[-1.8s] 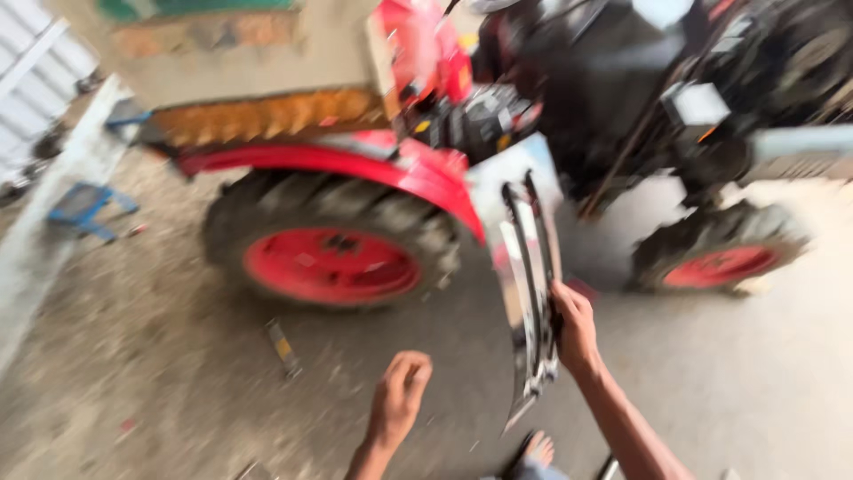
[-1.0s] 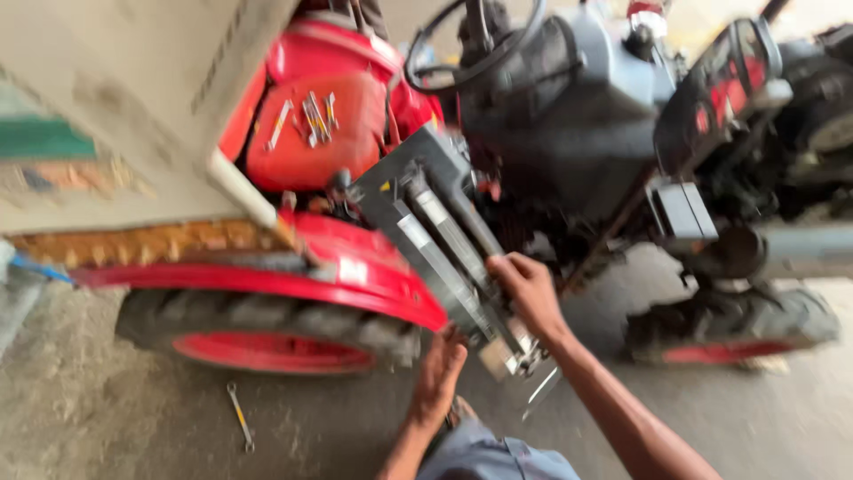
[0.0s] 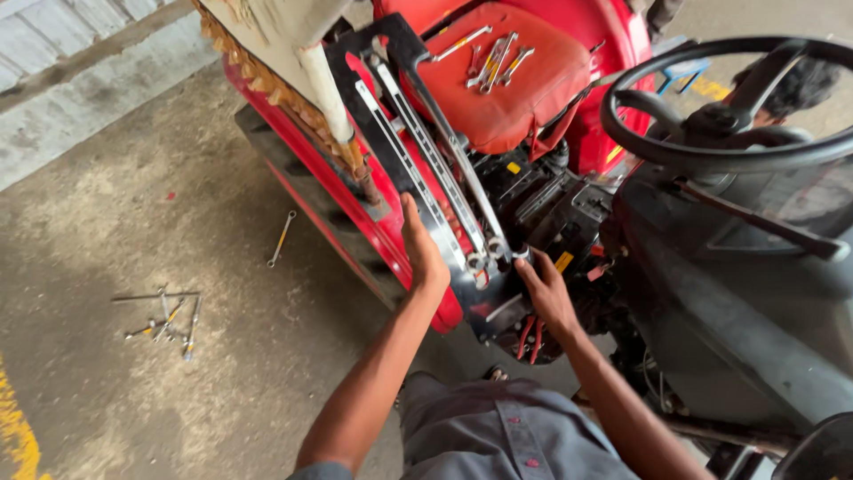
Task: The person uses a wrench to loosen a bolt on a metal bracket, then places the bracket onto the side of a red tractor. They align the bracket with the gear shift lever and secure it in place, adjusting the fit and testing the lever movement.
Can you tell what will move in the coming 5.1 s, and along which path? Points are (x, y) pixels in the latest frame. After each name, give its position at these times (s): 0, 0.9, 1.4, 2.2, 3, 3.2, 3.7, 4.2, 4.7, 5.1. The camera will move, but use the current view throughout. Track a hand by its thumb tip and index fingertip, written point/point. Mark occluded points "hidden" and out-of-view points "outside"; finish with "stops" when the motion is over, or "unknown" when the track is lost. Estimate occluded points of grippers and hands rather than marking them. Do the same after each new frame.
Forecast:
black slotted metal bracket: (426, 180) (399, 167) (366, 153) (358, 145) (364, 144) (361, 142) (365, 131) (351, 139) (357, 135) (350, 135)
left hand: (401, 199)/(440, 205) (368, 180)/(403, 192) (364, 192)/(391, 193) (378, 169)/(379, 174) (376, 176)/(373, 181) (375, 174)/(368, 175) (391, 155)/(398, 162) (365, 168)/(353, 179) (374, 167)/(384, 175) (363, 166)/(369, 176)
right hand: (520, 260)/(523, 248) (534, 250)/(501, 248) (514, 229)/(492, 228) (501, 219)/(479, 216) (493, 231)/(475, 226) (492, 230)/(475, 226) (495, 226)/(478, 222) (487, 209)/(468, 206) (487, 214)/(466, 212) (468, 219)/(450, 216)

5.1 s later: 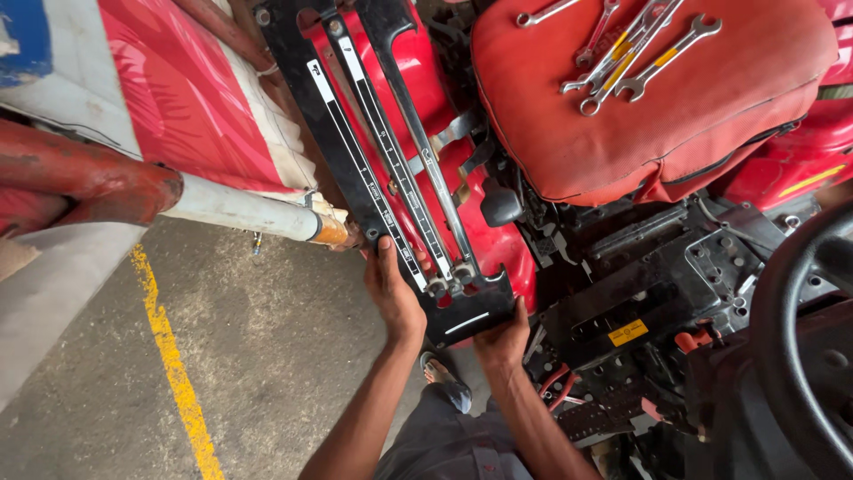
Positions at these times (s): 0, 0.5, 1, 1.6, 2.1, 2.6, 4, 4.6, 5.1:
black slotted metal bracket: (389, 160) (404, 169) (405, 166) (400, 172) (408, 159) (411, 155) (412, 137) stops
left hand: (383, 239)/(396, 234) (392, 231)/(407, 226) (391, 229)/(403, 228) (389, 239)/(399, 233) (393, 221)/(404, 217) (392, 207)/(409, 202) (392, 208)/(404, 201) (390, 203)/(396, 195) (394, 209)/(397, 202)
right hand: (523, 287)/(502, 276) (564, 290)/(535, 274) (535, 302)/(514, 289) (536, 313)/(511, 299) (560, 292)/(537, 277) (564, 295)/(537, 275) (542, 266)/(516, 250) (540, 292)/(534, 273) (523, 277)/(510, 261)

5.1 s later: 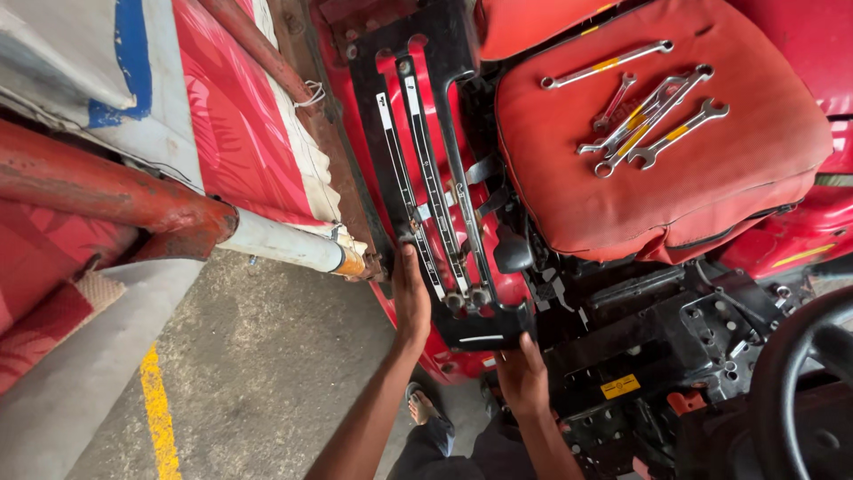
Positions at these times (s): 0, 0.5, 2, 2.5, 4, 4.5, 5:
left hand: (408, 251)/(410, 241) (414, 248)/(403, 236) (449, 265)/(408, 230) (449, 265)/(409, 231) (439, 230)/(400, 195) (436, 236)/(398, 199) (438, 237)/(399, 198)
right hand: (527, 331)/(514, 312) (520, 333)/(521, 315) (523, 315)/(519, 301) (539, 293)/(532, 277) (538, 341)/(536, 332) (581, 351)/(552, 339) (543, 314)/(525, 293)

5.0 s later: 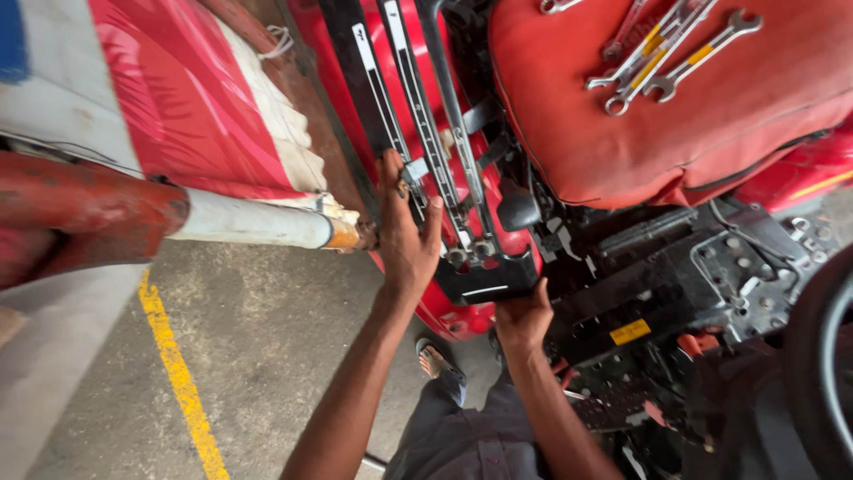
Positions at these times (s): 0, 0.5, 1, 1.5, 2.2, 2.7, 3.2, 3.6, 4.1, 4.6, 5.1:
black slotted metal bracket: (429, 133) (421, 128) (421, 131) (415, 134) (413, 133) (411, 130) (412, 130) (416, 128) (419, 120) (417, 123) (415, 116)
left hand: (436, 198)/(390, 157) (438, 190)/(384, 153) (441, 196)/(381, 153) (442, 236)/(391, 199) (425, 255)/(430, 266) (429, 251)/(442, 251) (429, 248)/(443, 262) (434, 261)/(430, 271) (428, 258)/(403, 230) (433, 184)/(393, 154) (432, 179)/(397, 150)
right hand: (551, 268)/(532, 249) (574, 277)/(548, 259) (551, 275)/(521, 259) (544, 260)/(518, 249) (450, 167)/(474, 130) (434, 173)/(457, 148) (436, 171)/(454, 146) (440, 165)/(444, 133) (444, 159)/(445, 133) (447, 155)/(447, 130) (443, 159)/(467, 167)

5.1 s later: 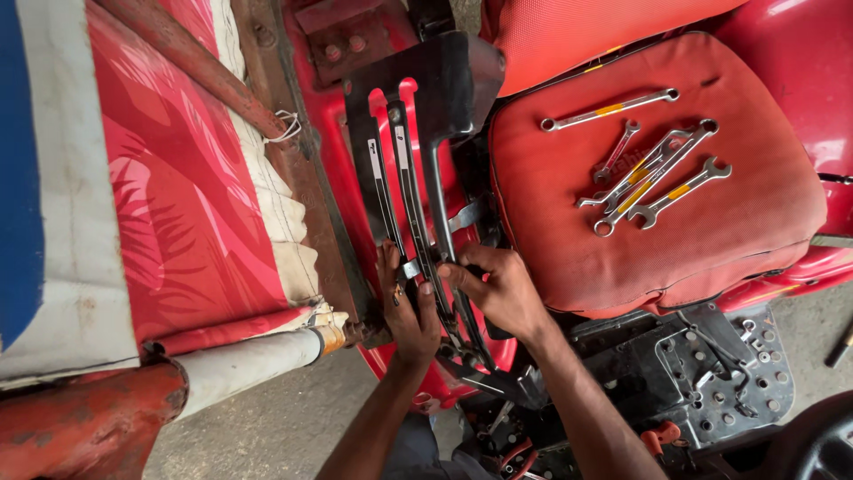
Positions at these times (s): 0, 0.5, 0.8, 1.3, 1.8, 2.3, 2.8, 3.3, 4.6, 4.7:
black slotted metal bracket: (417, 220) (453, 231) (446, 231) (427, 239) (414, 241) (420, 232) (418, 230) (427, 248) stops
left hand: (426, 282)/(394, 249) (437, 282)/(399, 242) (416, 316)/(381, 284) (426, 339)/(387, 303) (426, 296)/(388, 267) (433, 282)/(397, 256) (436, 287)/(389, 255) (443, 300)/(391, 264) (436, 392)/(392, 356) (433, 397)/(412, 367)
right hand: (441, 269)/(463, 278) (470, 246)/(478, 239) (463, 255)/(463, 239) (446, 261)/(449, 241) (445, 251)/(451, 230) (449, 254)/(446, 233) (448, 252)/(446, 232) (446, 264)/(449, 247) (450, 337)/(461, 277) (451, 336)/(462, 276)

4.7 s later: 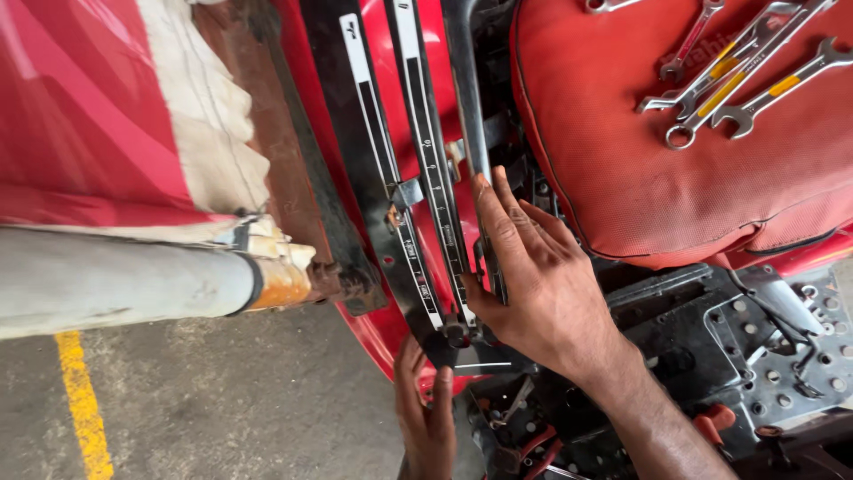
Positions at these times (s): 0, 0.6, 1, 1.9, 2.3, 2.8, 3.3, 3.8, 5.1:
black slotted metal bracket: (432, 160) (440, 169) (467, 161) (442, 164) (438, 162) (440, 160) (445, 159) (445, 164) (426, 153)
left hand: (442, 366)/(414, 329) (413, 314)/(443, 322) (419, 293)/(451, 313) (524, 338)/(461, 279) (512, 308)/(465, 262) (456, 260)/(377, 219) (393, 228)/(394, 193) (393, 227)/(394, 208) (454, 237)/(384, 185)
right hand: (468, 274)/(486, 175) (470, 276)/(476, 182) (463, 276)/(478, 182) (478, 283)/(472, 189) (471, 272)/(493, 175) (474, 278)/(487, 177) (473, 276)/(485, 185) (601, 301)/(596, 288) (514, 322)/(522, 330)

